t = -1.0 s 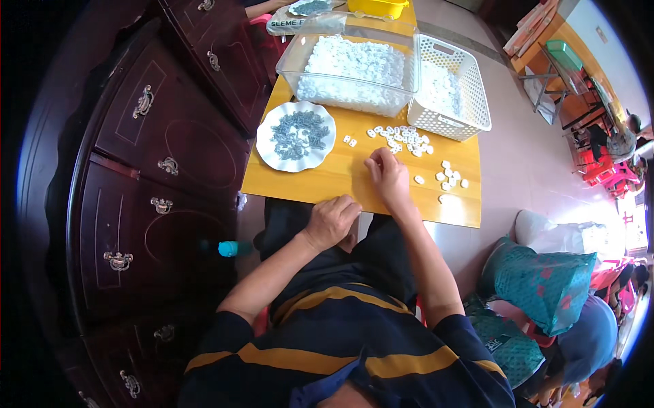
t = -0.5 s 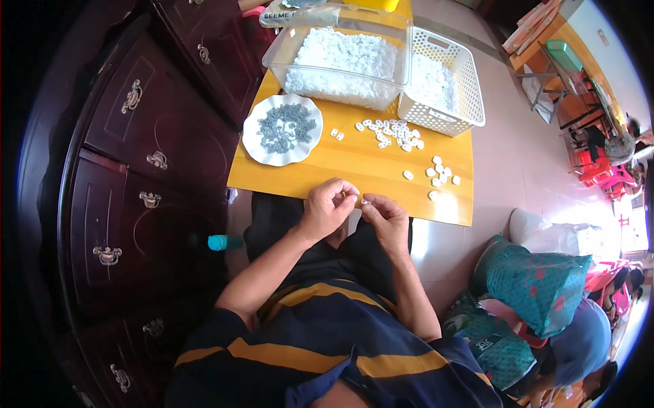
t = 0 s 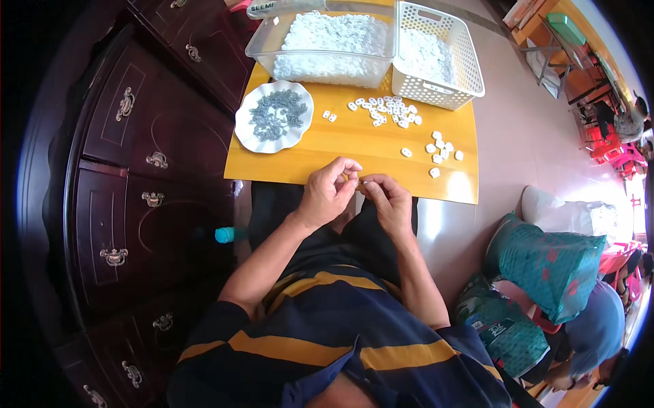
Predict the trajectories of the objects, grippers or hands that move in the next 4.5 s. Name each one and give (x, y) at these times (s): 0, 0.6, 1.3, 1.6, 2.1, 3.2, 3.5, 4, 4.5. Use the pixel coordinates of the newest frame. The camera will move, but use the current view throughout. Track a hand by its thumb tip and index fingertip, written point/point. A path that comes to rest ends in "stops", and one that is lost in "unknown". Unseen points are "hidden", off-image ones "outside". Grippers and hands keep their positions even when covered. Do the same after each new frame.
small white plastic piece with holes: (363, 183) (363, 182) (363, 183) (364, 183) (369, 181) (417, 164) (411, 166) (400, 167) (392, 169)
small white plastic cap: (406, 152) (406, 152) (406, 152) (406, 152) (406, 152) (401, 157) (395, 177) (384, 166) (387, 167)
left hand: (354, 181)/(356, 170) (357, 183)/(358, 171) (357, 181)/(359, 169) (360, 180)/(363, 170) (364, 178)/(368, 165) (397, 156)/(394, 152) (391, 177)/(390, 173) (386, 170)/(386, 164) (379, 166)/(381, 161)
right hand: (371, 185)/(366, 182) (367, 184)/(365, 177) (367, 185)/(366, 180) (367, 186)/(366, 182) (370, 184)/(369, 180) (423, 166)/(424, 159) (415, 169)/(416, 162) (406, 170)/(405, 162) (397, 171)/(395, 164)

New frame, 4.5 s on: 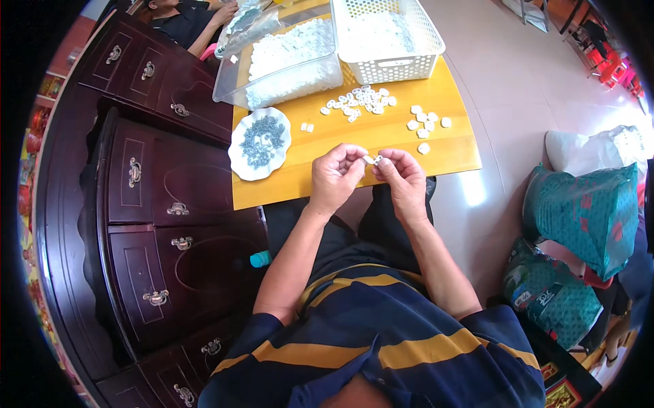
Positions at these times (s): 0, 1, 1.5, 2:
small white plastic piece with holes: (378, 159) (402, 149) (394, 151) (393, 150)
left hand: (363, 160)/(363, 155) (336, 216)/(340, 213) (363, 235)/(359, 232) (348, 227)/(356, 226)
right hand: (383, 159)/(381, 152) (404, 151)/(404, 145) (397, 152)/(398, 146) (395, 153)/(395, 147)

